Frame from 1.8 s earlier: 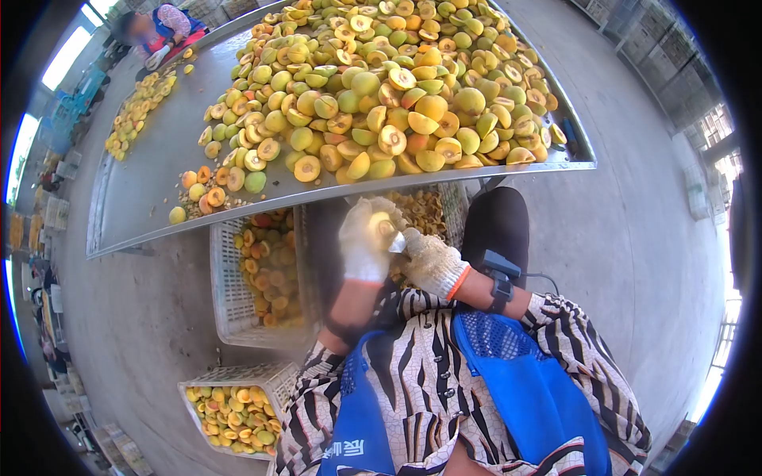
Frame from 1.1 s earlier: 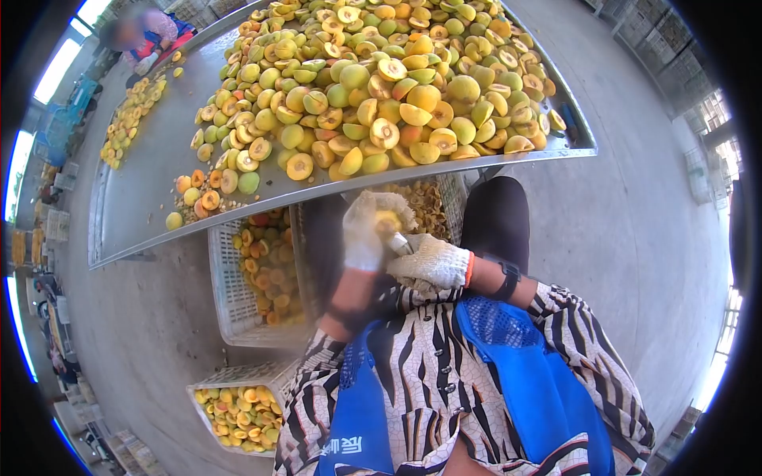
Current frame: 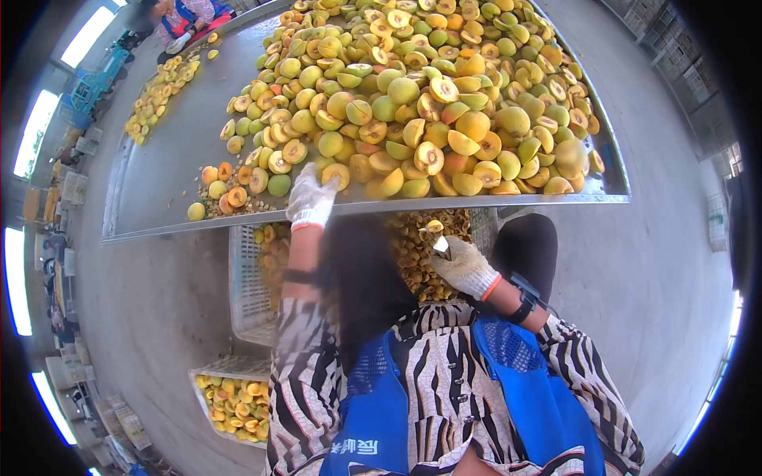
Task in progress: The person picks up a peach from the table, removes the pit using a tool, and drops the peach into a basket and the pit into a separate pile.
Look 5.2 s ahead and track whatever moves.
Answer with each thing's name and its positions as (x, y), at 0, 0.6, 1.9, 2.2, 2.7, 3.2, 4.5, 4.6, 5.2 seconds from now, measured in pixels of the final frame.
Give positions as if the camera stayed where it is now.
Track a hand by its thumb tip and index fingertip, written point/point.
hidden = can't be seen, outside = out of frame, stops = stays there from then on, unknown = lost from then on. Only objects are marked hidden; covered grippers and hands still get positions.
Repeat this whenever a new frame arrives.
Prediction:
metal pitting tool: (442, 245) (438, 250) (436, 276) (440, 281) (449, 252) (447, 252) (427, 277) (427, 277) (424, 287)
yellow peach half: (335, 177) (369, 222) (422, 255) (427, 264) hidden hidden hidden hidden hidden
green peach half: (279, 186) (279, 186) (279, 186) (279, 186) (279, 186) hidden (417, 257) stops
left hand: (335, 178)/(310, 164) (349, 204)/(370, 200) (422, 245)/(428, 237) (431, 257)/(435, 248) (264, 227)/(248, 220) (294, 181)/(276, 171) (400, 230)/(421, 238) (404, 233)/(421, 238) (406, 240)/(419, 246)
right hand: (425, 262)/(431, 258) (427, 262)/(438, 252) (421, 298)/(425, 303) (439, 303)/(442, 309) (438, 280)/(441, 273) (435, 268)/(439, 270) (420, 295)/(416, 283) (422, 296)/(419, 285) (419, 316)/(417, 315)

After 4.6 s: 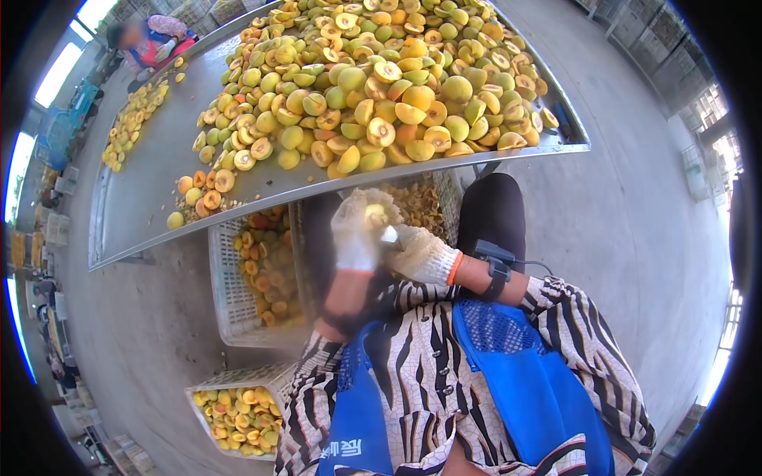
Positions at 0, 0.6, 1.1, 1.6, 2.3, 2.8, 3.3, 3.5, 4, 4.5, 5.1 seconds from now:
metal pitting tool: (391, 236) (387, 242) (387, 239) (397, 228) (406, 212) (384, 213) (389, 221) (390, 224) (394, 232) (392, 234) (387, 239)
orange-yellow peach half: (224, 180) (224, 180) (224, 180) (224, 180) (248, 171) (355, 196) (370, 204) (375, 204) (382, 210) (382, 213) (367, 206)
left hand: (360, 194)/(378, 199) (365, 204)/(380, 211) (354, 187)/(373, 189) (238, 211)/(222, 205) (263, 170)/(251, 165) (343, 183)/(354, 177) (352, 186)/(362, 182) (352, 187)/(363, 184) (360, 184)/(379, 192) (371, 188)/(387, 193) (337, 184)/(359, 182)
right hand: (388, 254)/(385, 247) (385, 270)/(386, 272) (380, 256)/(384, 252) (401, 241)/(403, 231) (398, 223)/(407, 213) (383, 224)/(388, 215) (393, 236)/(392, 226) (388, 239)/(389, 231) (394, 248)/(395, 238) (386, 255)/(390, 256) (386, 255)/(382, 241)

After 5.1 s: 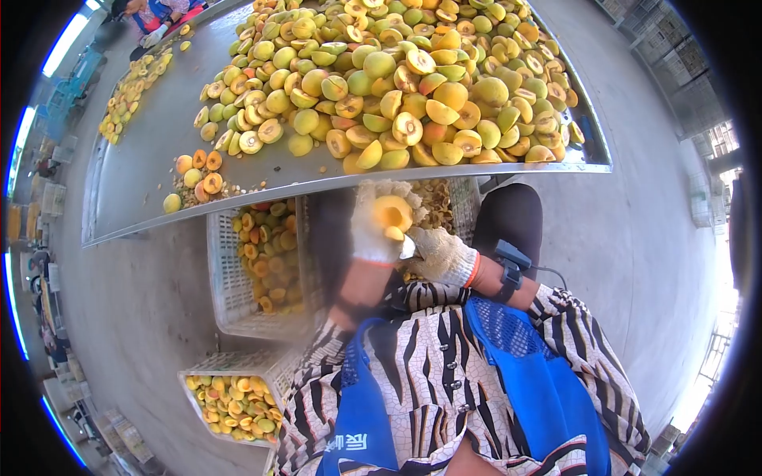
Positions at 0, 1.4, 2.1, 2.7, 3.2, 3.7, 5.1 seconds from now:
metal pitting tool: (407, 248) (415, 208) (413, 226) (423, 242) stops
pale yellow peach half: (270, 131) (301, 169) (397, 212) (416, 224) stops
left hand: (359, 185)/(384, 185) (276, 153)/(303, 151) (377, 185)/(393, 184) (402, 197)/(418, 203) (401, 197)/(412, 204) (395, 196)/(407, 201) (401, 198)/(408, 201)
right hand: (405, 266)/(401, 248) (402, 220)/(416, 212) (422, 244)/(424, 228) (426, 255)/(427, 240) (419, 255)/(418, 245) (416, 255)/(413, 243) (424, 251)/(424, 238)

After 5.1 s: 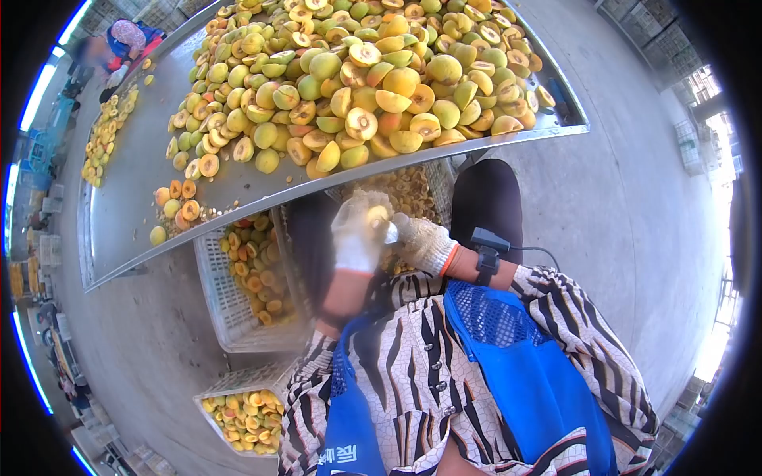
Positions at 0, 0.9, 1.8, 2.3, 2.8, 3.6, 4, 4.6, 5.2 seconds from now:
metal pitting tool: (391, 232) (381, 228) (394, 221) (397, 228) (387, 229) (376, 242) (385, 245) (391, 214) (388, 215)
pale yellow peach half: (376, 218) (370, 209) (368, 213) (382, 224) (375, 213) (362, 224) (331, 221) hidden hidden
yellow-green peach half: (267, 161) (267, 161) (267, 161) (267, 161) (267, 161) (267, 161) (267, 161) (267, 159) (300, 184)
left hand: (362, 196)/(370, 197) (353, 186)/(365, 190) (343, 191)/(365, 191) (368, 203)/(381, 203) (355, 191)/(370, 191) (335, 195)/(364, 199) (292, 201)/(318, 201) (269, 164)/(249, 152) (268, 173)/(295, 165)
right hand: (396, 244)/(395, 231) (373, 249)/(368, 244) (400, 231)/(403, 223) (409, 239)/(407, 227) (388, 254)/(383, 255) (377, 269)/(382, 272) (383, 257)/(379, 234) (386, 224)/(390, 207) (379, 230)/(387, 215)

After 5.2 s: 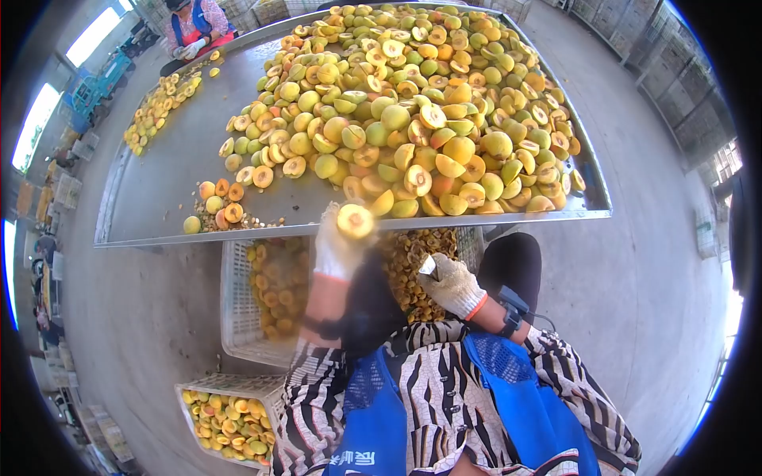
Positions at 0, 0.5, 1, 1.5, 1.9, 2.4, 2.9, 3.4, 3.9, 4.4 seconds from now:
metal pitting tool: (429, 267) (414, 274) (408, 295) (416, 295) (441, 297) (440, 305) (432, 274) (471, 232) (465, 263) (451, 264)
yellow-green peach half: (354, 220) (396, 263) (396, 276) (409, 278) (436, 279) (413, 270) hidden hidden hidden hidden
yellow peach half: hidden hidden hidden hidden hidden hidden hidden (387, 203) (432, 246) (439, 253)
left hand: (331, 204)/(356, 203) (381, 241)/(400, 242) (377, 251)/(395, 256) (394, 252)/(414, 262) (430, 252)/(446, 261) (402, 242)/(415, 243) (311, 233)/(286, 225) (398, 210)/(381, 194) (415, 225)/(435, 226) (422, 230)/(437, 230)
right hand: (419, 278)/(428, 267) (415, 289)/(421, 276) (403, 309)/(408, 290) (410, 310)/(408, 302) (431, 320)/(430, 320) (439, 323)/(435, 324) (438, 285)/(438, 278) (459, 242)/(460, 234) (454, 275)/(456, 254) (455, 276)/(449, 268)

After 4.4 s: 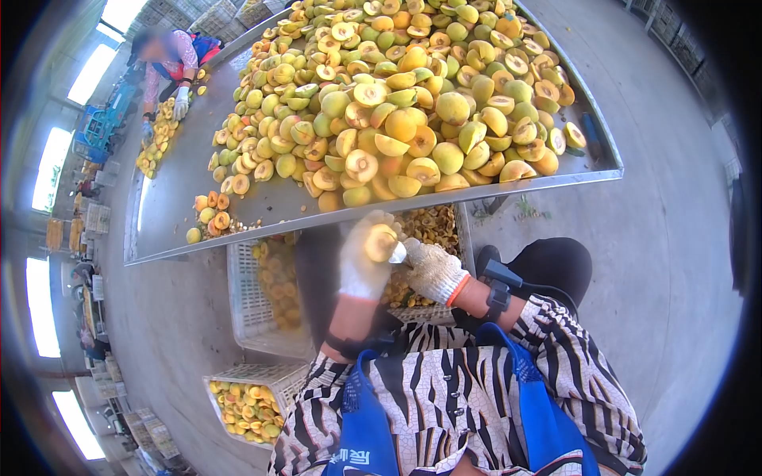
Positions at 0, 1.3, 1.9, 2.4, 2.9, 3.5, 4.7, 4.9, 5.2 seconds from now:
metal pitting tool: (399, 253) (398, 278) (397, 256) (412, 229) (401, 250) (393, 264) (393, 270) (390, 269) (388, 265)
yellow peach half: (381, 243) (291, 254) hidden hidden hidden hidden hidden hidden hidden
yellow peach half: hidden hidden (313, 179) (314, 194) (362, 246) (374, 255) (383, 251) (379, 249) (380, 244)
left hand: (359, 220)/(378, 218) (279, 237)/(288, 232) (325, 181)/(303, 167) (297, 201)/(294, 193) (334, 227)/(360, 221) (357, 231)/(371, 227) (379, 245)/(382, 231) (375, 244)/(379, 232) (363, 222)/(373, 224)
right hand: (403, 267)/(398, 258) (398, 305)/(403, 304) (388, 273)/(396, 266) (393, 245)/(399, 235) (391, 254)/(390, 242) (398, 277)/(394, 272) (387, 290)/(386, 287) (386, 291)/(385, 291) (391, 280)/(387, 273)

